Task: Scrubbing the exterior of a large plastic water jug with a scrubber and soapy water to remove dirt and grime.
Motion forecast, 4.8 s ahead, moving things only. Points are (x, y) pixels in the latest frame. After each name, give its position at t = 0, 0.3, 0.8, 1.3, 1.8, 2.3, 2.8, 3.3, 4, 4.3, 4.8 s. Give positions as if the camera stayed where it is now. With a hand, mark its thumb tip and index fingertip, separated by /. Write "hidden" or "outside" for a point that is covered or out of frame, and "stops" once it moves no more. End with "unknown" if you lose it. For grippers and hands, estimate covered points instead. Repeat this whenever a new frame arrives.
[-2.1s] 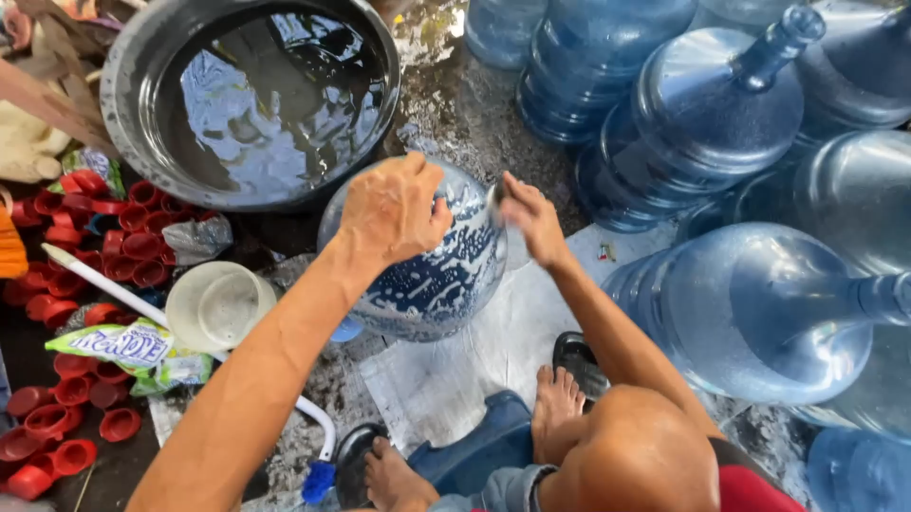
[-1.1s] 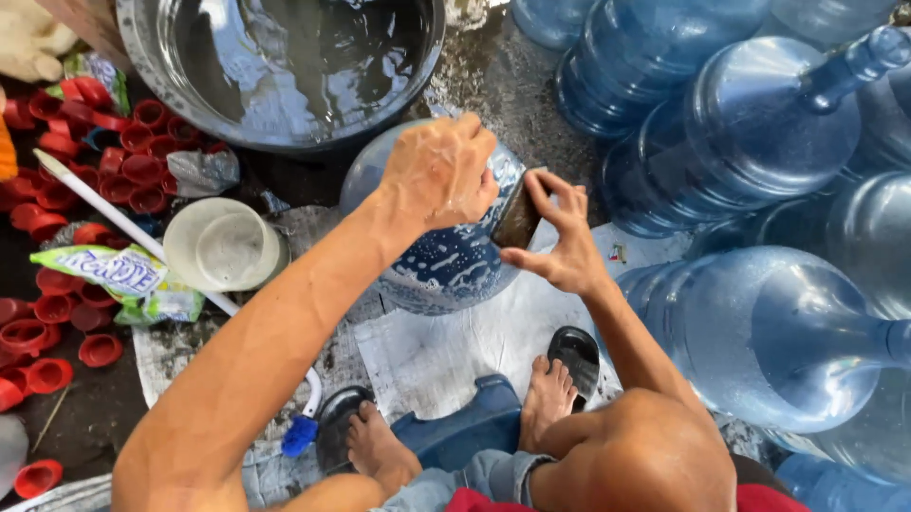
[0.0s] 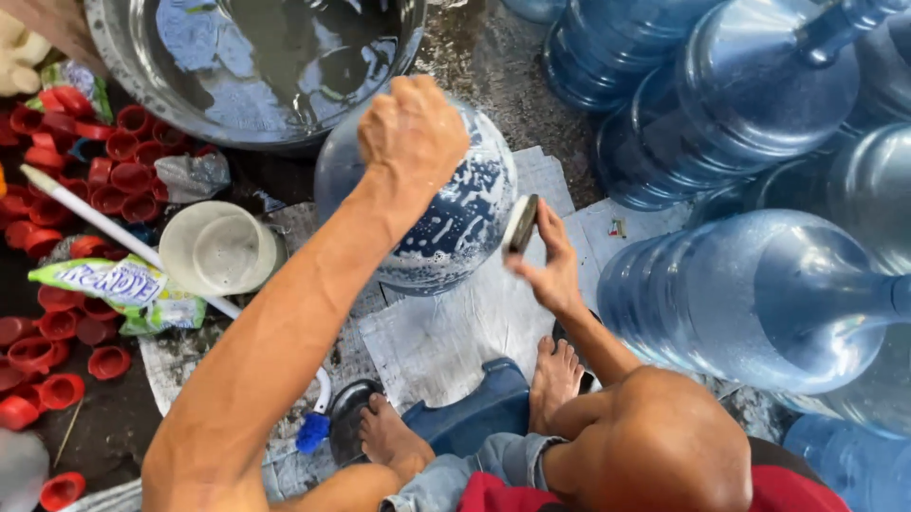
soapy blue plastic water jug: (419, 196) (420, 194) (416, 200) (423, 230) (407, 232) (420, 230) stops
small dark scrub brush: (521, 226) (520, 224) (501, 193) (506, 235) (496, 172) (512, 177) (522, 196) (510, 169) (473, 130) (467, 136) (459, 137)
left hand: (436, 101)/(422, 117) (434, 114)/(418, 118) (440, 136)/(435, 123) (479, 187)/(502, 153) (439, 181)/(453, 154) (437, 186)/(437, 160) (441, 184)/(444, 157) (447, 171)/(441, 160) (447, 166)/(458, 99) stops
right hand: (508, 263)/(539, 201) (510, 246)/(537, 210) (494, 246)/(497, 159) (511, 285)/(489, 200) (491, 203)/(494, 137) (513, 188)/(515, 158) (513, 208)/(533, 175) (495, 187)/(523, 147) (454, 146)/(484, 106) (442, 165)/(473, 112) (438, 169)/(466, 114)

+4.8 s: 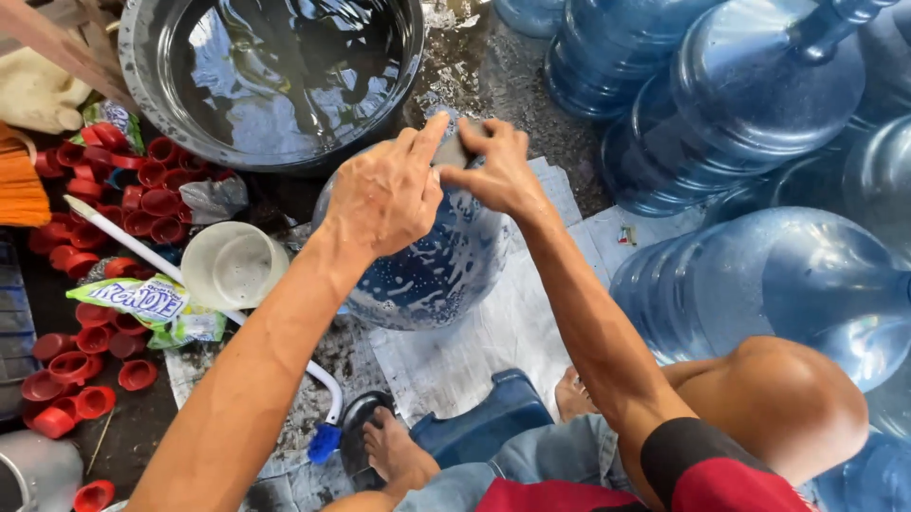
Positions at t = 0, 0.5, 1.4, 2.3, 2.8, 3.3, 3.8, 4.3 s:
soapy blue plastic water jug: (411, 238) (403, 241) (419, 248) stops
small dark scrub brush: (453, 151) (466, 164) (468, 177) (479, 174) (475, 181) (461, 163) (444, 162) (455, 162)
left hand: (430, 176)/(443, 113) (428, 176)/(443, 115) (452, 197)/(440, 204) (445, 213)/(444, 200) (443, 214)/(438, 203) (446, 195)/(399, 189) (442, 201)/(406, 197) (441, 203)/(405, 199)
right hand: (432, 182)/(459, 128) (446, 196)/(473, 138) (450, 209)/(464, 146) (459, 200)/(485, 143) (459, 216)/(478, 151) (443, 193)/(459, 136) (429, 194)/(439, 136) (438, 199)/(448, 137)

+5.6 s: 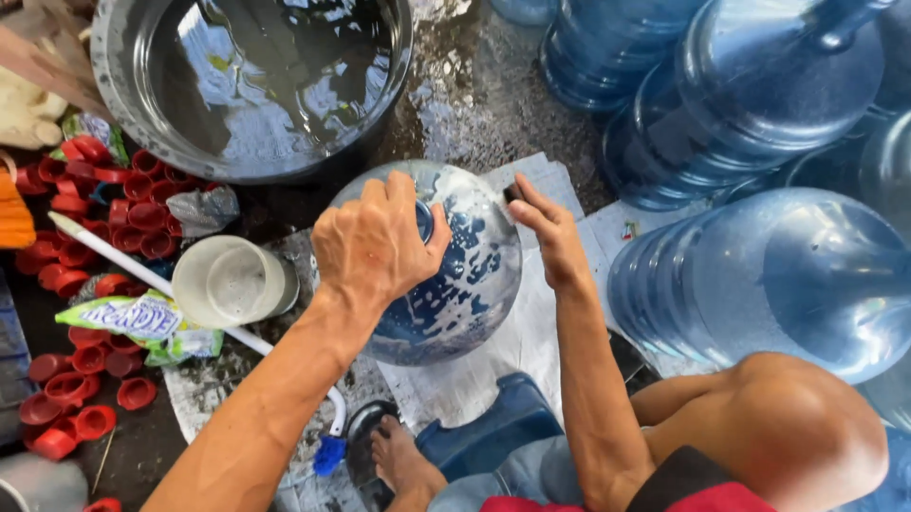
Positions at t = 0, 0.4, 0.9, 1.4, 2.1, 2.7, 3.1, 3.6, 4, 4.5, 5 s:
soapy blue plastic water jug: (421, 263) (424, 266) (426, 269) (420, 275) (412, 276) (411, 279) (412, 295) (423, 297) stops
small dark scrub brush: (511, 195) (508, 202) (519, 228) (524, 252) (491, 253) (486, 186) (471, 214) (445, 210) (462, 185) (474, 196) (490, 200)
left hand: (436, 209)/(399, 207) (431, 223)/(394, 225) (428, 228)/(390, 227) (427, 223)/(392, 223) (425, 224)/(386, 222) (429, 230)/(389, 232) (446, 275)/(409, 251) stops
right hand: (511, 201)/(518, 178) (507, 209)/(515, 182) (526, 231)/(528, 211) (529, 254)/(523, 239) (464, 287)/(505, 217) (472, 203)/(494, 159) (450, 254)/(465, 179) (423, 257)/(428, 182) (438, 228)/(452, 164) (454, 229)/(469, 171) (479, 217)/(488, 174)

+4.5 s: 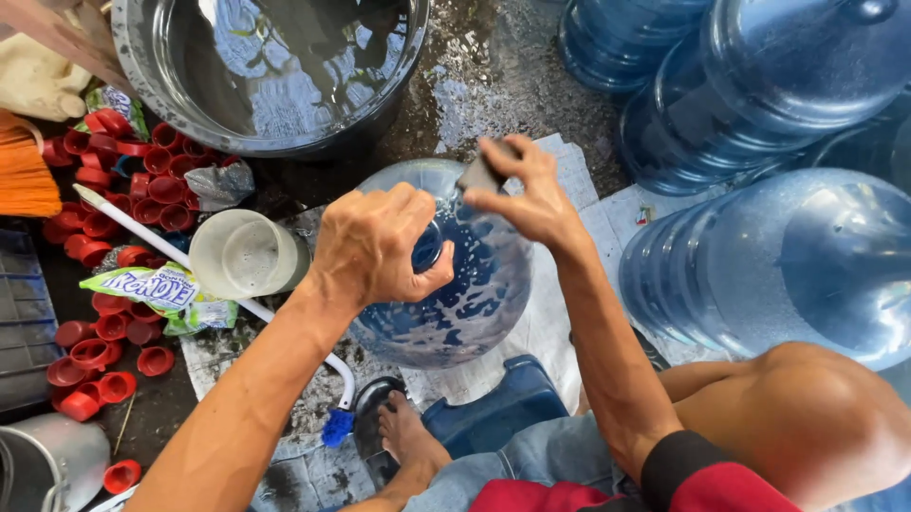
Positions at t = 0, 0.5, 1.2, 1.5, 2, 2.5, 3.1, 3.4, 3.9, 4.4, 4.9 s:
small dark scrub brush: (485, 169) (502, 174) (528, 200) (530, 211) (519, 206) (522, 195) (466, 183) (446, 171) (434, 172) (456, 148) (485, 158)
right hand: (464, 202)/(480, 144) (490, 190)/(500, 148) (531, 193)/(521, 200) (533, 208)/(525, 212) (505, 223)/(522, 180) (505, 211)/(519, 166) (446, 226)/(449, 153) (428, 220)/(426, 148) (416, 220)/(412, 151) (432, 189)/(443, 130) (465, 193)/(477, 139)

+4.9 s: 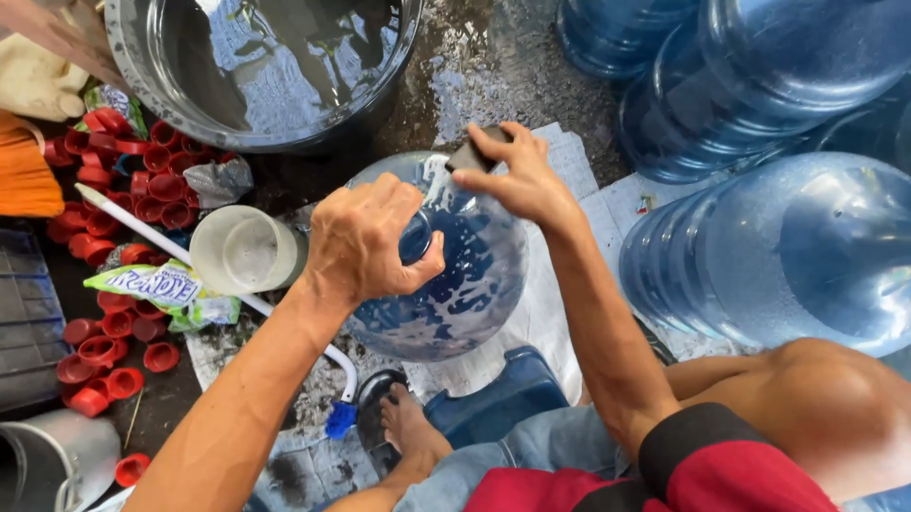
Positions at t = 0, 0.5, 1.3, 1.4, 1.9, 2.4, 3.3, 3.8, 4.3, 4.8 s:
soapy blue plastic water jug: (430, 257) (427, 260) (426, 265) (423, 264) (418, 252) (421, 248) (419, 248) (416, 249) stops
small dark scrub brush: (477, 151) (483, 176) (505, 186) (513, 184) (502, 179) (513, 181) (486, 161) (472, 153) (488, 167) (507, 195)
left hand: (440, 234)/(413, 212) (440, 233)/(413, 214) (441, 240)/(405, 199) (441, 245)/(391, 201) (429, 227)/(397, 208) (418, 219)/(398, 194) (417, 219)/(395, 197) stops
right hand: (457, 187)/(469, 131) (470, 226)/(469, 148) (506, 191)/(504, 180) (526, 177)/(508, 170) (502, 189)/(507, 161) (500, 192)/(514, 162) (485, 166)/(492, 146) (461, 169)/(469, 131) (488, 171)/(492, 149) (510, 184)/(504, 193)

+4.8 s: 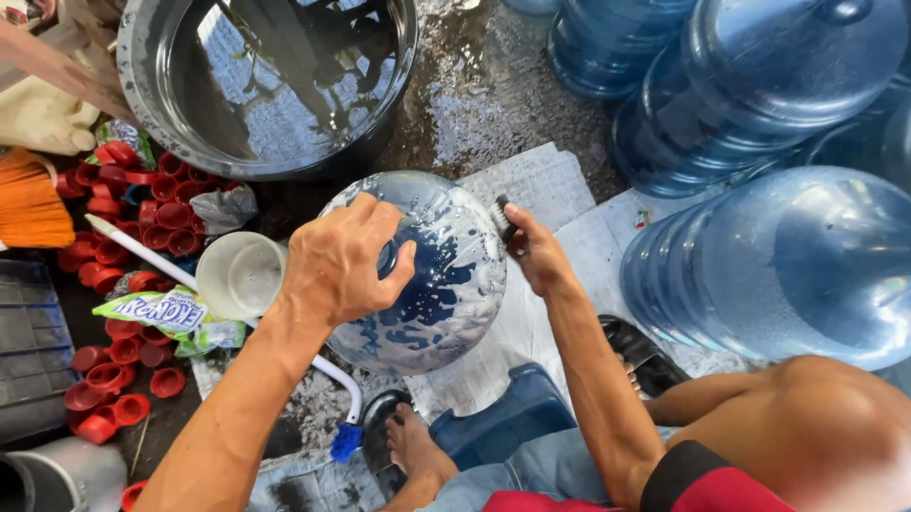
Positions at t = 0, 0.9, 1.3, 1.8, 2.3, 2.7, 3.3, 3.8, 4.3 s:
soapy blue plastic water jug: (408, 273) (416, 275) (417, 271) (419, 270) (416, 274) (412, 280) (421, 281) (431, 280) (437, 275)
small dark scrub brush: (504, 216) (433, 156) (443, 160) (432, 177) (479, 181) (478, 187) (495, 189) (478, 190) (488, 184)
left hand: (413, 243)/(387, 230) (415, 242)/(389, 235) (418, 242)/(392, 229) (416, 244)/(392, 229) (414, 244)/(390, 230) (413, 248)/(389, 232) (429, 243)/(407, 244) (435, 244)/(417, 242) (434, 248)/(415, 244)
right hand: (506, 206)/(500, 214) (413, 174)/(428, 138) (435, 166)/(437, 141) (416, 215)/(420, 156) (469, 190)/(476, 162) (463, 203)/(470, 163) (486, 198)/(497, 166) (456, 215)/(470, 161) (486, 194)/(491, 160)

